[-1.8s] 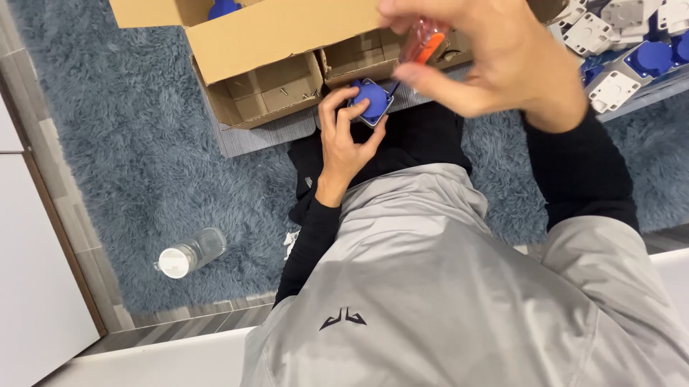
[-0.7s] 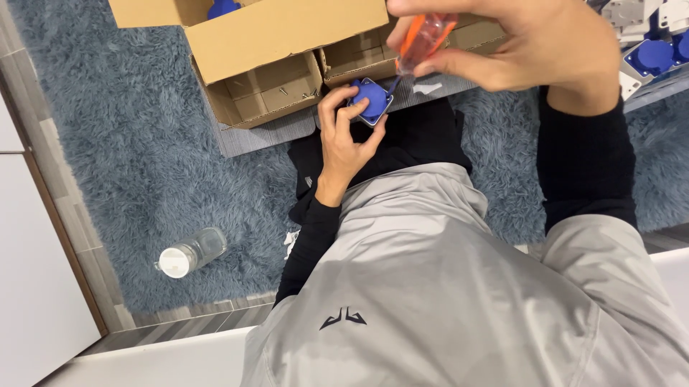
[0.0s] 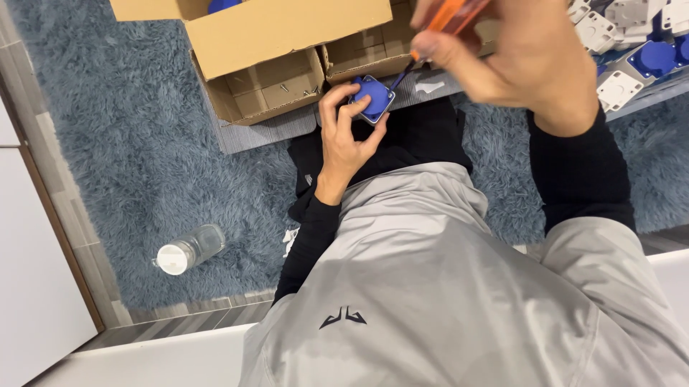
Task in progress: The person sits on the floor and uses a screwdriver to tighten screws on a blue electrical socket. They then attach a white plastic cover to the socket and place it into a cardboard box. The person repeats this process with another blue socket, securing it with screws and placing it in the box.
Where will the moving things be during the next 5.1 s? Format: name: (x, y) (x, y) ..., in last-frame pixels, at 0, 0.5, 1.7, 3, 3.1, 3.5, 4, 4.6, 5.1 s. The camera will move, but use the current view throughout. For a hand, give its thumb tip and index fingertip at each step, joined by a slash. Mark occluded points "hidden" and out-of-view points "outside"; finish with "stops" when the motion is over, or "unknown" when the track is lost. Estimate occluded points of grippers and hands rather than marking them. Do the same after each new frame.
orange-handled screwdriver: (433, 32) hidden (358, 39) (423, 62) (424, 63) (450, 64) (475, 45) (447, 44) (463, 34)
blue and white electrical socket: (372, 99) (368, 98) (365, 94) (358, 104) (358, 104) (358, 104) (367, 96) (377, 102) (379, 102)
small metal screw: hidden hidden hidden (291, 103) (292, 104) (316, 121) (380, 118) (385, 103) hidden
left hand: (385, 112)/(366, 101) (390, 114)/(367, 97) (379, 115)/(365, 101) (291, 101)/(286, 98) (292, 101)/(287, 101) (325, 115)/(313, 118) (387, 122)/(375, 90) (392, 118)/(383, 94) (394, 119)/(384, 94)

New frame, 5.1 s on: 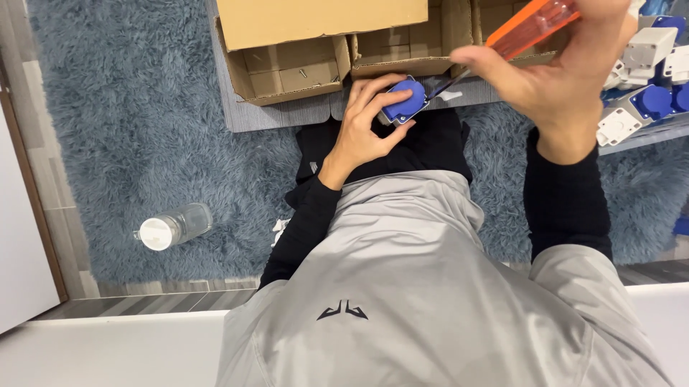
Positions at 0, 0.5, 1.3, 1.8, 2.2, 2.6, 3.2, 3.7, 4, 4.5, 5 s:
orange-handled screwdriver: (508, 43) (507, 43) (500, 49) (509, 50) (497, 56) (496, 48) (495, 47) (498, 58) (497, 54) (482, 78) (495, 59)
right hand: (456, 53)/outside (474, 48)/(528, 27) (487, 68)/(516, 15) (443, 61)/(538, 8) (494, 68)/(498, 12) (449, 62)/(502, 33) (477, 68)/(501, 24) (448, 71)/(507, 34) (434, 80)/(505, 2) (483, 83)/(486, 41) (447, 56)/(504, 17)

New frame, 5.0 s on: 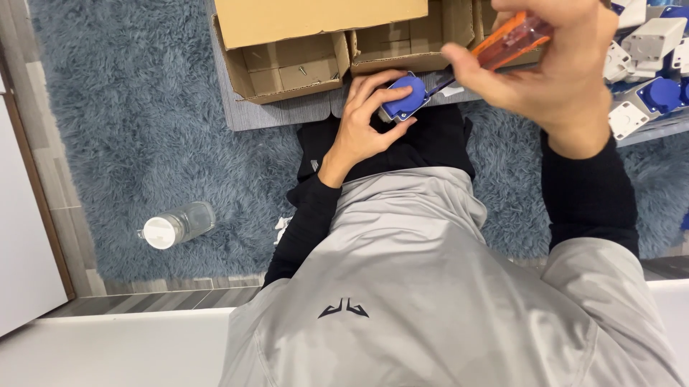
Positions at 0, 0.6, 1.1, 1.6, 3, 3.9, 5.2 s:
orange-handled screwdriver: (495, 51) (484, 70) (484, 48) (483, 51) (484, 41) (507, 55) (560, 120)
right hand: (447, 48)/(505, 7) (495, 70)/(481, 36) (437, 66)/outside (461, 71)/(480, 35) (480, 59)/(484, 26) (470, 39)/outside (618, 125)/(681, 61)

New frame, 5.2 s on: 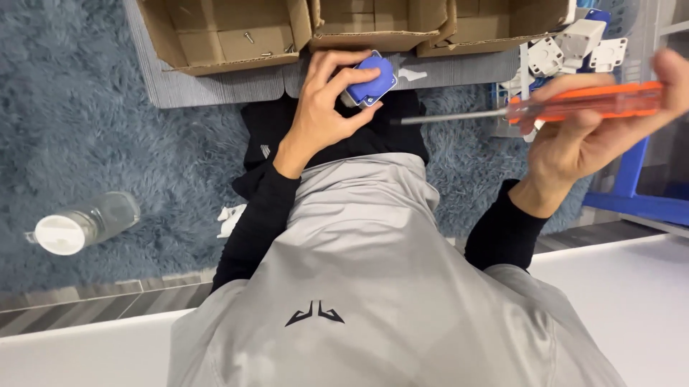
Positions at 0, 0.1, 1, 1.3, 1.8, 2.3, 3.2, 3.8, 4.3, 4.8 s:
orange-handled screwdriver: (538, 109) (539, 99) (525, 75) (512, 56) (489, 40) (477, 56) (474, 32) (473, 33) (473, 34) (468, 35)
small metal screw: (395, 121) (396, 100) (396, 82) (396, 82) hidden hidden hidden hidden hidden hidden
right hand: (595, 116)/(655, 56) (606, 107)/(664, 60) (563, 82)/(635, 24) (521, 64)/outside (457, 16)/outside (486, 59)/outside (479, 42)/(487, 25) unknown

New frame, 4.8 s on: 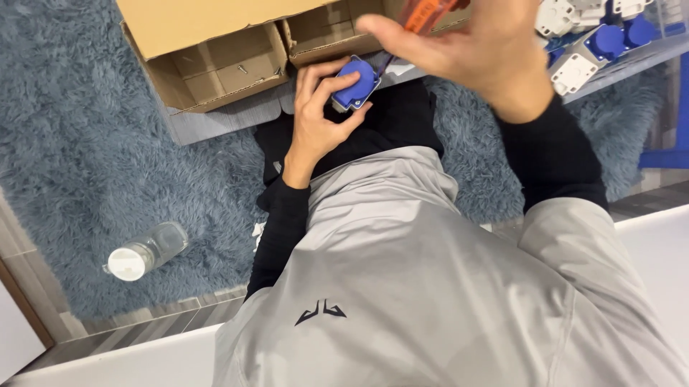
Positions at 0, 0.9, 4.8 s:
right hand: (360, 19)/(429, 26) (398, 58)/outside unknown

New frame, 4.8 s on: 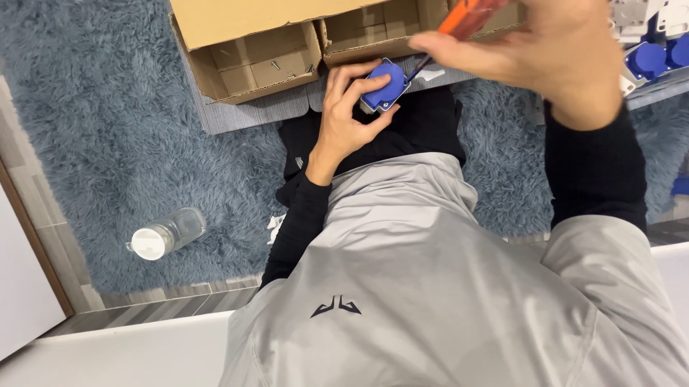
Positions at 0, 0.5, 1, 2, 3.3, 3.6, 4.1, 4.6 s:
orange-handled screwdriver: hidden (457, 35) (448, 92) (441, 133) (431, 133) stops
blue and white electrical socket: (383, 86) (383, 86) (383, 87) (388, 102) (394, 124) (389, 124) (392, 120) (382, 124)
left hand: (396, 104)/(386, 80) (397, 104)/(386, 81) (396, 104)/(386, 81) (393, 118)/(388, 91) (386, 141)/(386, 94) (395, 155)/(389, 103) (397, 151)/(385, 86) (382, 153)/(373, 86)

